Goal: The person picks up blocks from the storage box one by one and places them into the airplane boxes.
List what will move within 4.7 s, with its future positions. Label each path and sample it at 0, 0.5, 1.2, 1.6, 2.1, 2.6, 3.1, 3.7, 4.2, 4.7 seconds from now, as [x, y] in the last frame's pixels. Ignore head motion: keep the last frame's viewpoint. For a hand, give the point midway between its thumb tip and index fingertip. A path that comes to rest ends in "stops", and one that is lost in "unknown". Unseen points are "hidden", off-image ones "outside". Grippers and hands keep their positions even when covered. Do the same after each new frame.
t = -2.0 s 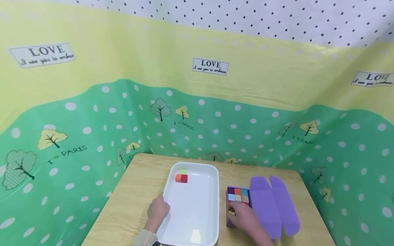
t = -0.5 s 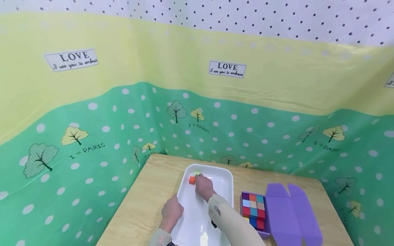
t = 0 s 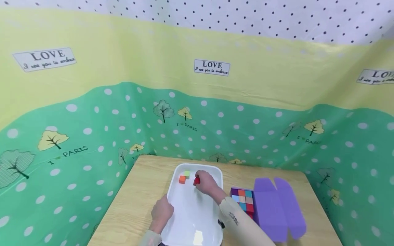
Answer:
red block: [197, 180] [226, 186] [238, 202] [237, 207] [237, 211] [236, 212] [236, 213] hidden hidden [236, 212]
right hand: [194, 183] [222, 188] [237, 203] [234, 210] [234, 214] [233, 216] [231, 215] [217, 205] [193, 192] [178, 190]

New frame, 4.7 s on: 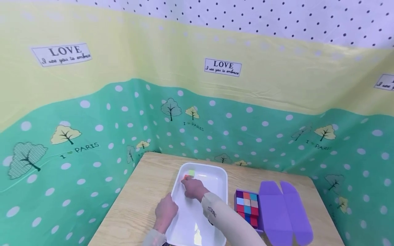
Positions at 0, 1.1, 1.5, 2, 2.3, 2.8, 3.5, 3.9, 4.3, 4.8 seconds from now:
orange block: [185, 177] [195, 184] [199, 187] [224, 196] [239, 203] [252, 212] [248, 215] [249, 216] hidden hidden
right hand: [182, 189] [183, 191] [196, 189] [221, 199] [236, 206] [248, 216] [245, 218] [245, 220] [225, 205] [187, 184]

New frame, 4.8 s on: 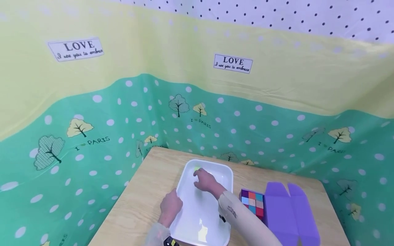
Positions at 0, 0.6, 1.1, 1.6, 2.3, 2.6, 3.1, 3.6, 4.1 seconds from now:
light green block: [197, 169] [201, 175] [205, 180] [239, 191] [261, 207] [263, 211] [264, 214] [263, 217] [261, 219]
right hand: [192, 181] [193, 179] [201, 182] [235, 193] [258, 210] [259, 214] [259, 217] [259, 221] [257, 224]

